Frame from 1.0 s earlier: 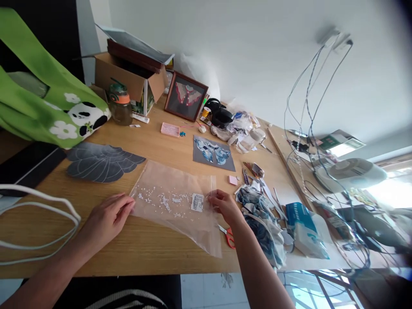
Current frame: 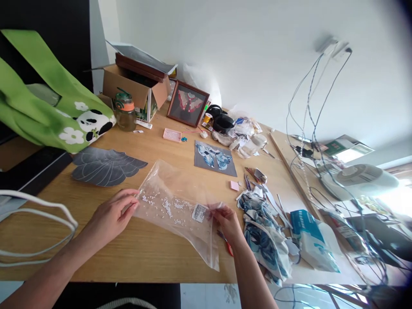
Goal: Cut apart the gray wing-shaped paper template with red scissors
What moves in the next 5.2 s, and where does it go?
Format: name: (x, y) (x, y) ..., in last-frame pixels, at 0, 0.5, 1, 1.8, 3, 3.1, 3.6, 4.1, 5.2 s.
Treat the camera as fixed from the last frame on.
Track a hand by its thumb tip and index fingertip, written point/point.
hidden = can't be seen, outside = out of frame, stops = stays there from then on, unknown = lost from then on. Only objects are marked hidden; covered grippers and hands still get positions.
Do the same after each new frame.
clear plastic zip bag: (180, 209) (178, 211) (179, 208) (179, 213) (178, 215) (179, 214) (175, 201) (179, 198) (205, 189)
small white beads: (166, 207) (165, 210) (167, 213) (166, 219) (164, 220) (165, 220) (163, 213) (165, 212) hidden
left hand: (138, 204)/(138, 207) (141, 202)/(140, 207) (144, 203)/(144, 206) (140, 198)/(139, 199) (141, 197)/(141, 199) (141, 198)/(141, 200) (141, 197)/(140, 197) (131, 193)/(140, 196) (145, 198)/(147, 193)
right hand: (210, 211)/(210, 213) (211, 211)/(210, 216) (211, 213)/(209, 214) (226, 235)/(216, 200) (200, 247)/(203, 214) (200, 244)/(202, 216) (209, 227)/(208, 213) (214, 221)/(211, 217) unknown

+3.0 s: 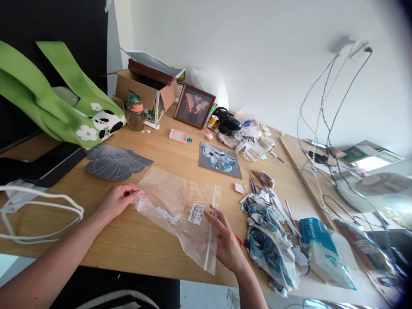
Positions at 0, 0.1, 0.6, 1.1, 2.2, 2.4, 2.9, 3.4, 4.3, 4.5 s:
clear plastic zip bag: (180, 211) (180, 211) (177, 197) (181, 195) (206, 186) (205, 184) (210, 176) (218, 143) (205, 134) (206, 134)
small white beads: (166, 215) (166, 215) (165, 208) (166, 207) hidden hidden hidden hidden hidden hidden
left hand: (145, 192)/(145, 194) (145, 192)/(145, 195) (144, 191)/(144, 192) (136, 186)/(144, 191) (148, 192)/(150, 187) (149, 190)/(151, 185) (158, 172)/(159, 166) (179, 142)/(170, 130) (179, 151)/(175, 144) (179, 151)/(175, 144)
right hand: (200, 244)/(204, 212) (200, 242)/(204, 214) (209, 226)/(209, 212) (215, 220)/(212, 216) unknown

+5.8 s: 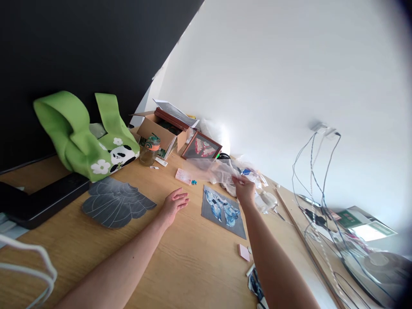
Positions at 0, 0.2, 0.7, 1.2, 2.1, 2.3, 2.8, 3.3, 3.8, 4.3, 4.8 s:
clear plastic zip bag: (214, 171) (214, 167) (212, 164) (212, 163) (229, 181) (234, 186) (213, 255) (175, 301) (162, 284) (162, 286) (160, 296)
left hand: (186, 197)/(183, 189) (186, 198)/(184, 189) (186, 198)/(184, 189) (186, 198)/(184, 190) (183, 192)/(185, 190) (174, 186)/(185, 189) (164, 223)/(171, 213) (133, 260)/(135, 215) (133, 251)/(137, 217) (135, 254)/(138, 219) (132, 253)/(138, 223)
right hand: (234, 177)/(231, 176) (232, 170)/(229, 170) (231, 164)/(228, 164) (232, 165)/(230, 164) unknown

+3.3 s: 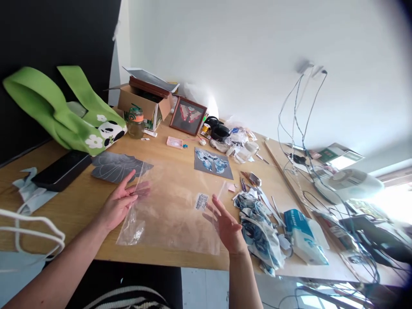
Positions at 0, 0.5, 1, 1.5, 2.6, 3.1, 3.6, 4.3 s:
clear plastic zip bag: (175, 209) (168, 208) (168, 209) (168, 214) (173, 216) (173, 216) (173, 216) (162, 216)
gray wing-shaped paper template: (118, 167) (118, 167) (118, 167) (118, 167) (137, 159) (161, 164) (139, 189) (115, 174)
red-handled scissors: (227, 235) (227, 235) (223, 233) (224, 219) stops
left hand: (141, 193)/(136, 171) (142, 193)/(138, 174) (143, 194)/(140, 175) (141, 194)/(141, 178) (147, 235)/(159, 215) (146, 229)/(159, 211) (127, 203)/(139, 200) (119, 177)/(121, 170)
right hand: (242, 226)/(214, 201) (230, 215)/(227, 207) (229, 233)/(224, 230) (194, 213)/(191, 201) (155, 152)/(158, 153) (184, 165)/(187, 169) (169, 181)/(172, 186) (203, 201)/(204, 205)

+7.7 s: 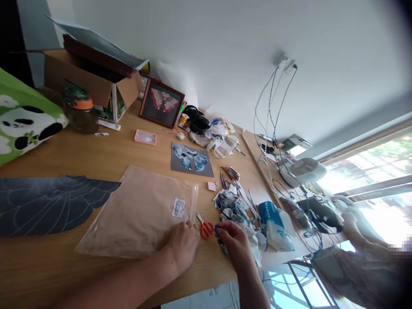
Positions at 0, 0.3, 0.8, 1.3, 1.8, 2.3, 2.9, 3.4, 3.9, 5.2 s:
clear plastic zip bag: (145, 211) (145, 211) (145, 211) (145, 211) (145, 211) (147, 214) (149, 214) (154, 210) (156, 217) (162, 214)
bunch of teal gems: (217, 230) (218, 232) (220, 235) (217, 226) (217, 252) (207, 262) hidden hidden (197, 216) (165, 207)
left hand: (194, 242)/(193, 241) (198, 240)/(193, 235) (189, 230)/(191, 233) (192, 234)/(192, 235) (197, 233)/(193, 232) (193, 226)/(191, 230) (192, 225)/(189, 235) (191, 233)/(189, 241) (197, 237)/(198, 245) (191, 250)/(188, 247)
right hand: (216, 227)/(218, 226) (216, 228)/(218, 225) (218, 231)/(218, 228) (215, 222)/(217, 219) (212, 247)/(211, 244) (204, 268)/(200, 267) (204, 226)/(207, 226) (191, 229)/(193, 226) (193, 211)/(191, 210) (192, 195)/(189, 196)

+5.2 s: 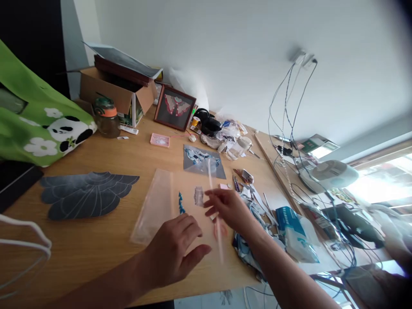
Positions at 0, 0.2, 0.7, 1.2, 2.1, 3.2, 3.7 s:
clear plastic zip bag: (179, 210) (213, 200) (237, 165) (217, 167) (199, 169) (199, 175) (199, 174)
bunch of teal gems: (181, 204) (181, 196) (204, 189) hidden hidden (216, 160) (216, 160)
left hand: (206, 245)/(204, 242) (177, 242)/(180, 244) (170, 234)/(171, 241) (169, 232)/(172, 241) (171, 235)/(174, 241) (169, 227)/(173, 232) (170, 228)/(172, 236)
right hand: (206, 194)/(203, 195) (226, 178)/(225, 181) (258, 144)/(254, 142) unknown

